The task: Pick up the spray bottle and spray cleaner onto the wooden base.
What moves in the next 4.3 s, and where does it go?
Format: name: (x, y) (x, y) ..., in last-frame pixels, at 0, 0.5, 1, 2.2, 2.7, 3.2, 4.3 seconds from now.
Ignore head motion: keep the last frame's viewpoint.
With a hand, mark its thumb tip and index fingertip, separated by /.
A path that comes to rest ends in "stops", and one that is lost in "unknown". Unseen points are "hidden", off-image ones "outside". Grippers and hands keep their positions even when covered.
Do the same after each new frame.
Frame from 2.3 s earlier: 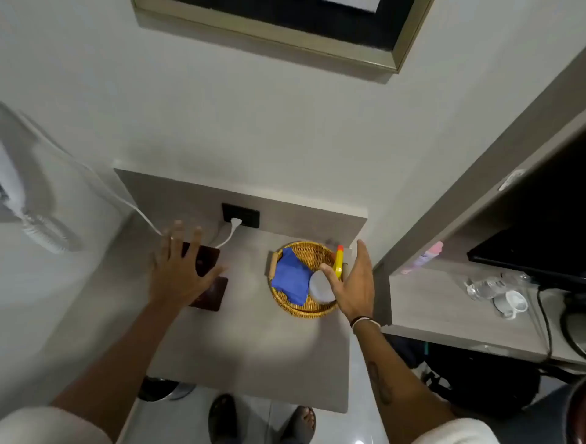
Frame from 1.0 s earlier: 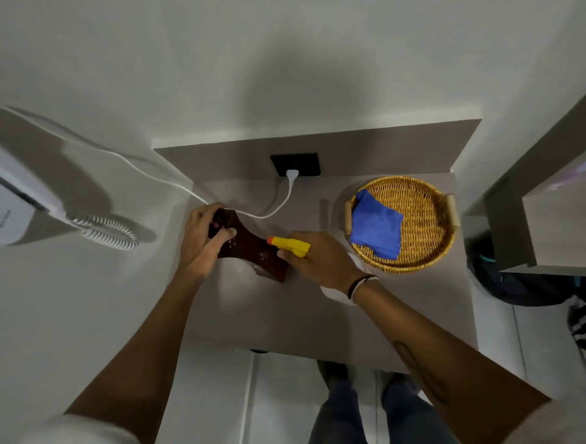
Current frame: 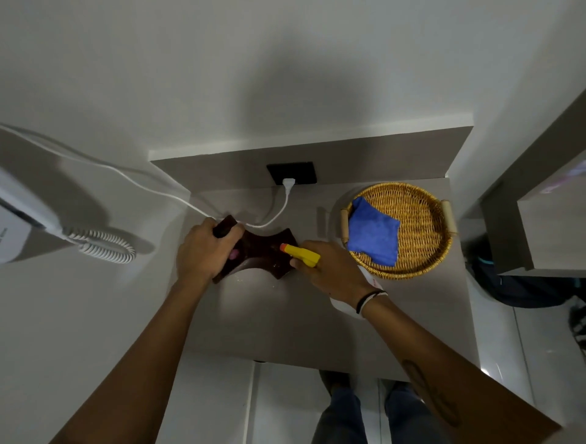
white spray bottle with yellow trigger head: (319, 272) (337, 274) (326, 276) (342, 280) (350, 286) (342, 288) (339, 287)
dark red-brown hourglass-shaped wooden base: (254, 252) (271, 259) (264, 265) (277, 263) (284, 262) (270, 259) (265, 266)
left hand: (241, 223)/(226, 234) (280, 239)/(247, 211) (245, 232)/(244, 233) (276, 231)/(247, 232) (288, 253)/(263, 210) (281, 253)/(249, 222) (266, 234)/(231, 226)
right hand: (293, 258)/(302, 262) (309, 258)/(318, 265) (298, 266)/(306, 269) (313, 268)/(320, 272) (322, 272)/(329, 278) (315, 276)/(319, 278) (309, 273)/(316, 279)

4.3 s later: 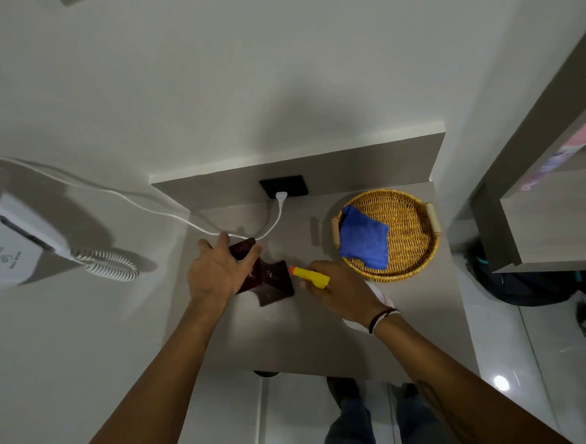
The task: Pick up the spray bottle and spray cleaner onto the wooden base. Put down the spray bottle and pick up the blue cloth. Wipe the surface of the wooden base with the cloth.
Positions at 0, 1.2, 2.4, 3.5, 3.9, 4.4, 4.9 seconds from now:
white spray bottle with yellow trigger head: (333, 291) (339, 296) (408, 228) stops
blue cloth: (363, 238) (363, 238) (363, 238) (351, 228) (354, 212) (304, 254) (257, 277)
left hand: (260, 244)/(227, 240) (259, 251)/(226, 231) (275, 250)/(229, 260) (267, 270)/(242, 235) (276, 288)/(242, 236) (272, 297)/(246, 242) (257, 277)/(236, 248)
right hand: (302, 279)/(310, 284) (312, 288)/(318, 291) (389, 207)/(416, 182) (353, 242)/(356, 215) (359, 235)/(365, 203) (308, 275)/(312, 246) (271, 297)/(258, 264)

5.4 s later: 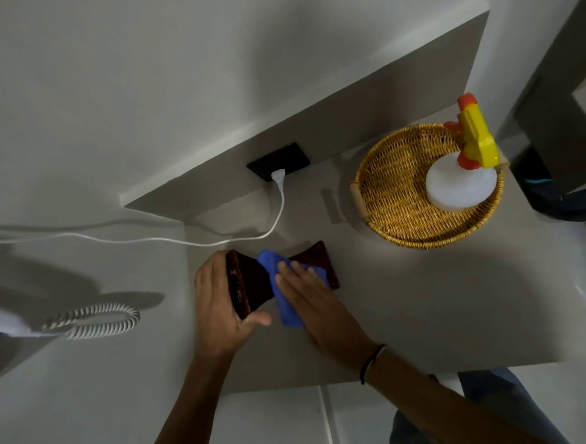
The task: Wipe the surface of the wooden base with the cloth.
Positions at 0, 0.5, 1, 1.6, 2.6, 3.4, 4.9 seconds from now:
dark red-brown hourglass-shaped wooden base: (266, 279) (261, 280) (265, 284) (265, 288) (284, 284) (263, 284) (263, 285)
blue cloth: (288, 285) (300, 277) (301, 281) (295, 283) (345, 267) (283, 282) (300, 275)
left hand: (266, 303)/(240, 264) (256, 301)/(227, 257) (251, 302)/(224, 263) (262, 297)/(227, 267) (286, 264)/(221, 234) (273, 309)/(237, 252) (265, 306)/(226, 258)
right hand: (300, 306)/(281, 274) (313, 293)/(293, 266) (316, 297)/(293, 270) (308, 300)/(289, 266) (351, 288)/(343, 253) (295, 303)/(283, 260) (315, 292)/(295, 260)

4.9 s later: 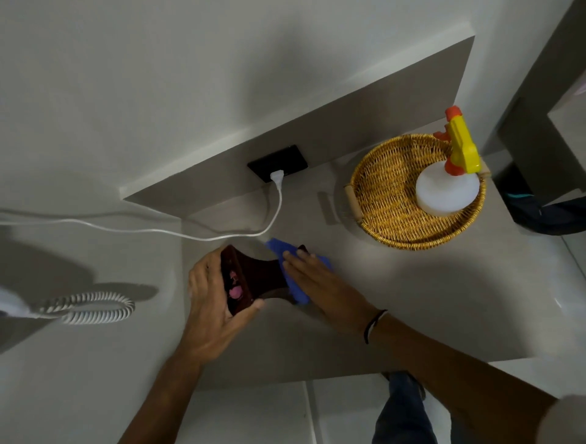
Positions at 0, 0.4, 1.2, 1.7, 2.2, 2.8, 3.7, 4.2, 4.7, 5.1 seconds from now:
dark red-brown hourglass-shaped wooden base: (260, 276) (262, 277) (273, 265) (273, 270) (259, 276) (253, 276) (266, 271) (274, 271) (276, 274) (258, 282)
blue cloth: (296, 269) (284, 271) (319, 260) (320, 260) (277, 268) (280, 278) (307, 267) (323, 245) (328, 260) (273, 285)
left hand: (261, 296)/(225, 251) (263, 290)/(230, 255) (284, 270)/(235, 244) (284, 315)/(251, 226) (261, 302)/(242, 244) (255, 305)/(231, 246) (262, 300)/(239, 240) (300, 300)/(251, 220) (266, 302)/(246, 237) (258, 310)/(231, 255)
right hand: (308, 288)/(291, 256) (302, 292)/(278, 262) (337, 279)/(320, 246) (336, 275)/(324, 252) (283, 286)/(275, 245) (295, 296)/(275, 260) (324, 281)/(302, 249) (343, 266)/(331, 228) (338, 280)/(335, 241) (294, 307)/(269, 268)

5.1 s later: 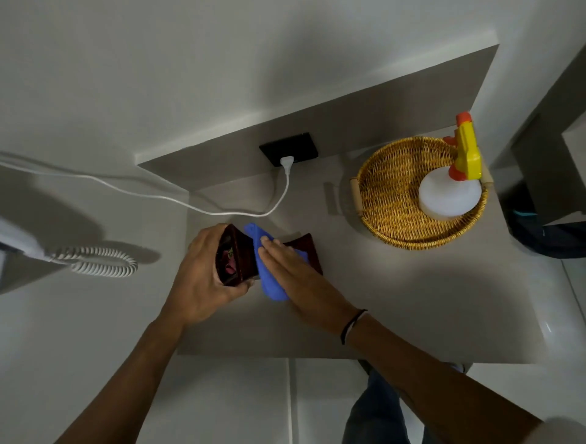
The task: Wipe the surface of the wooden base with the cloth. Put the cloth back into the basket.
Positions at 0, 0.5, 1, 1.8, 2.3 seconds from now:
blue cloth: (269, 263) (269, 261) (304, 263) (319, 248) (378, 190)
left hand: (252, 283)/(233, 229) (254, 285)/(230, 235) (258, 287)/(234, 230) (260, 287)/(246, 227) (273, 261)/(241, 219)
right hand: (286, 287)/(267, 246) (281, 284)/(269, 244) (312, 282)/(300, 248) (344, 271)/(315, 235) (385, 213)/(369, 171)

